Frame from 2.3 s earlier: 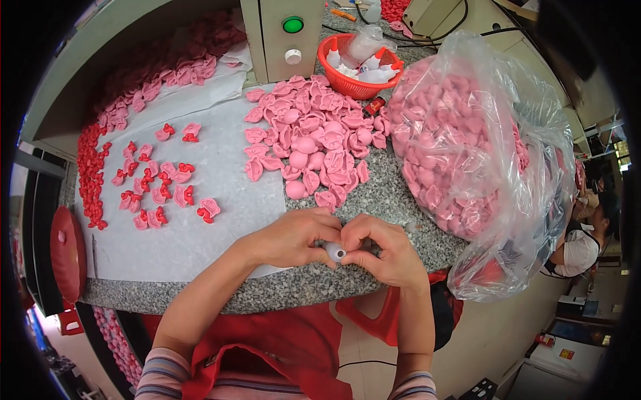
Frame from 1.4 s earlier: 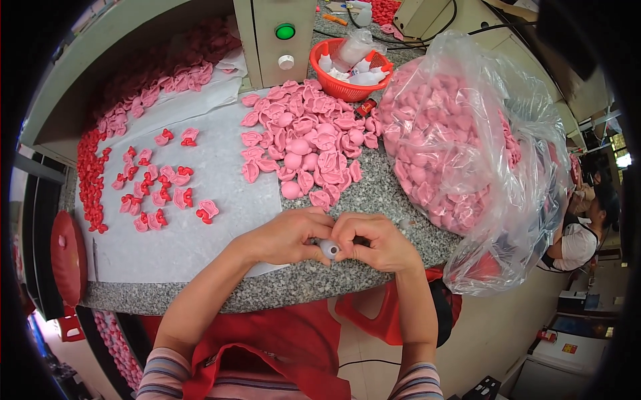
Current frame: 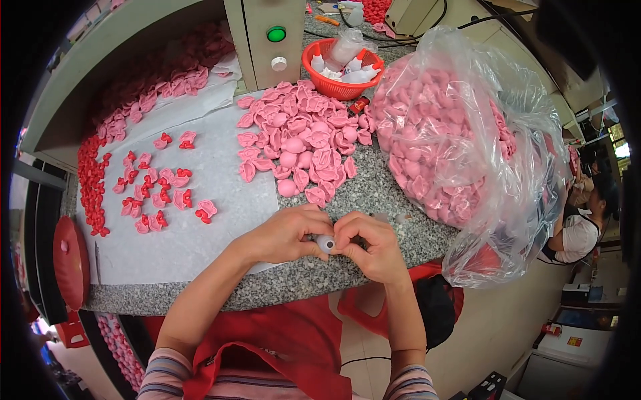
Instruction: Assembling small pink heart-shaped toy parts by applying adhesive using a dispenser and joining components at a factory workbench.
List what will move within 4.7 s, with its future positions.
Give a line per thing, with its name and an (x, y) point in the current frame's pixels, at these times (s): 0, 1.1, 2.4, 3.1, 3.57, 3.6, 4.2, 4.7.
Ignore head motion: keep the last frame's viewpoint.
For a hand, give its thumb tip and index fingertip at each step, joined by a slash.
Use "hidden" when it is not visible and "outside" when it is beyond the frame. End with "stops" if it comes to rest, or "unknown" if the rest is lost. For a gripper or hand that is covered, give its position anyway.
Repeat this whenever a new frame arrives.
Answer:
small open glue bottle: (324, 243) (324, 242) (328, 239) (345, 238) (355, 240) (356, 239) (352, 250) (329, 248)
gray wiping cloth: (381, 218) (381, 218) (381, 218) (369, 242) (364, 246) (369, 246) (374, 259) (363, 266)
left hand: (322, 260)/(332, 242) (323, 259)/(332, 239) (330, 258)/(335, 238) (343, 248)/(341, 230) (348, 250)/(344, 234) (349, 250)/(344, 234) (342, 260)/(346, 245) (323, 263)/(336, 245)
right hand: (334, 245)/(342, 242) (334, 247)/(346, 239) (341, 245)/(343, 241) (376, 247)/(381, 233) (362, 228)/(368, 228) (366, 225)/(369, 222) (354, 255)/(360, 246) (346, 254)/(342, 243)

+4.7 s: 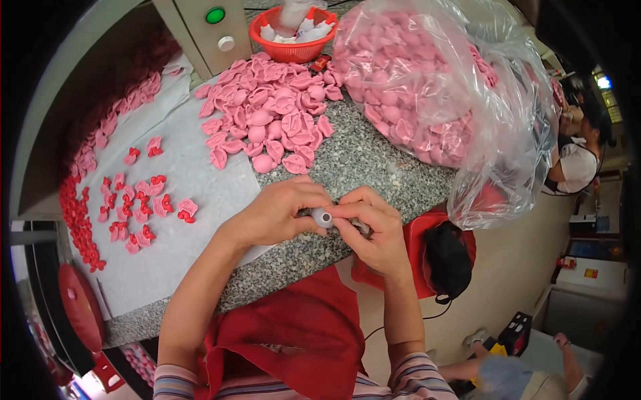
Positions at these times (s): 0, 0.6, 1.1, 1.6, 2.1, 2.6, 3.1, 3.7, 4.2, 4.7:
small open glue bottle: (322, 217) (312, 217) (307, 216) (307, 217) (309, 215) (306, 200) (323, 204) stops
gray wiping cloth: (361, 227) (348, 223) (344, 231) (348, 217) (348, 219) (348, 194) stops
white squeeze bottle with nozzle: (312, 34) (312, 34) (312, 34) (312, 34) (312, 34) (312, 34) (312, 34) (303, 34) (389, 126) (365, 217)
left hand: (319, 234)/(328, 212) (315, 235)/(324, 213) (315, 234)/(322, 211) (315, 235)/(316, 213) (321, 236)/(322, 215) (315, 209)/(311, 186) (326, 214)/(322, 196) (327, 214)/(324, 197) (327, 211)/(322, 189) (323, 213)/(319, 188)
right hand: (340, 219)/(333, 207) (327, 215)/(328, 207) (321, 221)/(327, 213) (327, 218)/(335, 208) (323, 222)/(331, 211) (333, 98)/(334, 86) (327, 43)/(328, 29) (321, 41)/(322, 22) (398, 144)/(402, 111) (361, 231)/(370, 196)

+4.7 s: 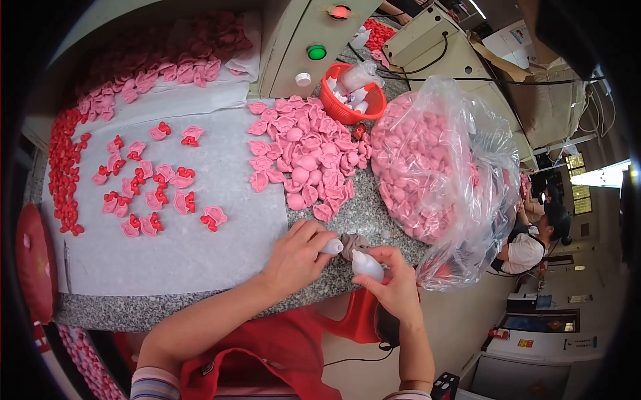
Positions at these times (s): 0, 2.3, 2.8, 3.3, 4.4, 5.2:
white squeeze bottle with nozzle: (368, 266) (372, 259) (373, 259) (371, 259) (367, 266) (361, 90)
right hand: (357, 276)/(370, 251) (367, 270)/(374, 245) (367, 270)/(373, 244) (364, 270)/(371, 244) (357, 272)/(360, 253) (353, 98)/(364, 90)

